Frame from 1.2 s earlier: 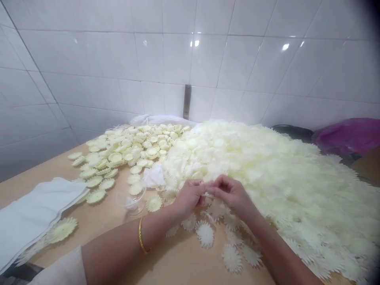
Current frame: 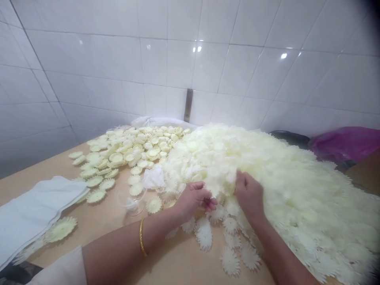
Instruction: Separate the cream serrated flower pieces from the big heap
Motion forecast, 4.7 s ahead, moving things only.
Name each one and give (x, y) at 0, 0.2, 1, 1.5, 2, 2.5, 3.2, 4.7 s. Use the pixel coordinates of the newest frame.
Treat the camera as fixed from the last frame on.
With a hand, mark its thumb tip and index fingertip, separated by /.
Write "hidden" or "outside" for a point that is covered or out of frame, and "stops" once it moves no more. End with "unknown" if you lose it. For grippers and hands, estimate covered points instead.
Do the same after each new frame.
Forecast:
left hand: (215, 194)/(207, 194) (215, 190)/(208, 193) (209, 180)/(211, 199) (218, 191)/(213, 197) (216, 187)/(210, 193) (214, 186)/(206, 194) (211, 180)/(215, 197) (216, 189)/(210, 194)
right hand: (239, 171)/(241, 186) (230, 174)/(233, 185) (207, 193)/(213, 197) (216, 183)/(220, 194) (230, 172)/(232, 184) (218, 181)/(220, 189) (214, 190)/(215, 195) (232, 176)/(230, 175)

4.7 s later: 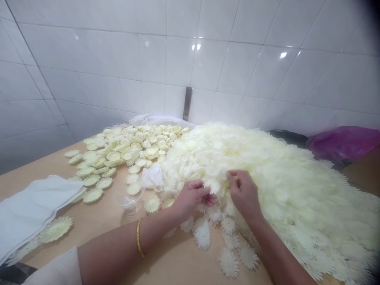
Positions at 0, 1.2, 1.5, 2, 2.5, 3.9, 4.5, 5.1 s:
left hand: (215, 188)/(208, 193) (211, 182)/(205, 192) (211, 181)/(206, 192) (213, 184)/(207, 195) (213, 186)/(204, 195) stops
right hand: (231, 175)/(229, 174) (213, 185)/(212, 193) (211, 190)/(208, 195) (224, 181)/(223, 187) (226, 179)/(224, 181) (215, 183)/(213, 190) (233, 174)/(232, 185) (220, 184)/(218, 177)

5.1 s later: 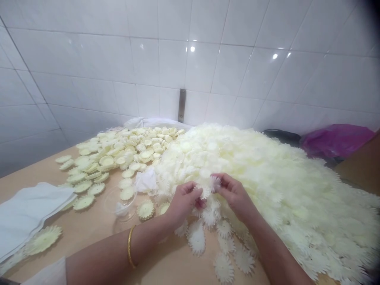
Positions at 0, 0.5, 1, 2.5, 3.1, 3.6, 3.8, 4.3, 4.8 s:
small stack of cream serrated flower pieces: (205, 192) (204, 193) (201, 193) (210, 199) (204, 194) (208, 194) (207, 193) (204, 193) (198, 194)
left hand: (205, 190)/(204, 196) (206, 190)/(204, 196) (208, 189)/(199, 199) (210, 194)/(202, 202) (205, 188)/(198, 198) (207, 191)/(200, 200) (208, 190)/(203, 200) (208, 193)/(203, 199) (206, 190)/(192, 198)
right hand: (213, 186)/(212, 179) (221, 178)/(221, 170) (205, 190)/(205, 194) (229, 177)/(228, 180) (206, 189)/(207, 198) (213, 187)/(212, 194) (214, 185)/(214, 192) (206, 197)/(206, 191) (204, 199)/(202, 197)

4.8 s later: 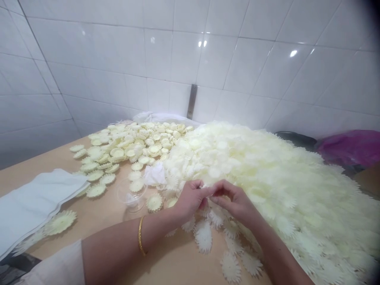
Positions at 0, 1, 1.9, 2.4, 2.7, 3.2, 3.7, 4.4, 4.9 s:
small stack of cream serrated flower pieces: (207, 191) (211, 188) (213, 187) (213, 191) (214, 192) (213, 192) (215, 193) (211, 188) (214, 190)
left hand: (216, 188)/(201, 194) (216, 183)/(211, 197) (218, 187)/(213, 189) (216, 187)/(211, 194) (215, 188)/(208, 196) (215, 183)/(206, 195) (217, 186)/(212, 199) (213, 183)/(212, 196) (218, 190)/(214, 196)
right hand: (213, 196)/(212, 194) (217, 192)/(213, 193) (215, 182)/(217, 189) (217, 185)/(221, 197) (216, 185)/(220, 196) (214, 189)/(215, 192) (218, 188)/(216, 196) (235, 176)/(239, 189) (221, 185)/(222, 194)

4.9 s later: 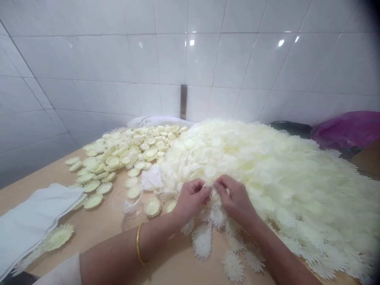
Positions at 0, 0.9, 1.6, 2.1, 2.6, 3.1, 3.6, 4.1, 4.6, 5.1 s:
left hand: (213, 188)/(210, 194) (209, 179)/(207, 193) (208, 182)/(205, 190) (209, 180)/(206, 192) (210, 183)/(202, 193) (212, 185)/(200, 194) (213, 186)/(206, 193) (211, 184)/(206, 192) (208, 181)/(204, 183) (216, 226)/(212, 231)
right hand: (217, 183)/(218, 192) (211, 189)/(209, 197) (238, 170)/(242, 181) (217, 185)/(216, 192) (215, 183)/(213, 187) (214, 192)/(210, 199) (221, 184)/(219, 190) (236, 177)/(233, 182) (244, 169)/(241, 173) (238, 174)/(235, 178)

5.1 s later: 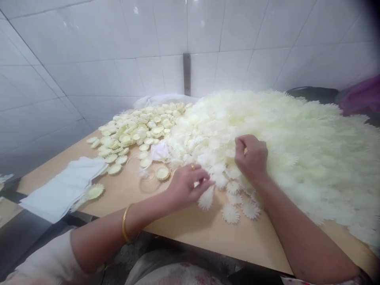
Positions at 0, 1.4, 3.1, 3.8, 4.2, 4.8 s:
small stack of cream serrated flower pieces: hidden hidden hidden (213, 152) (203, 151) (204, 154)
left hand: (214, 181)/(211, 187) (179, 179)/(180, 188) (151, 163)/(147, 147) (211, 150)/(207, 159) (208, 145)/(210, 151) (207, 151)/(212, 156)
right hand: (239, 141)/(236, 145) (227, 148)/(226, 151) (219, 152)/(219, 158) (216, 144)/(220, 158) (209, 159)/(203, 148) (211, 154)/(205, 150)

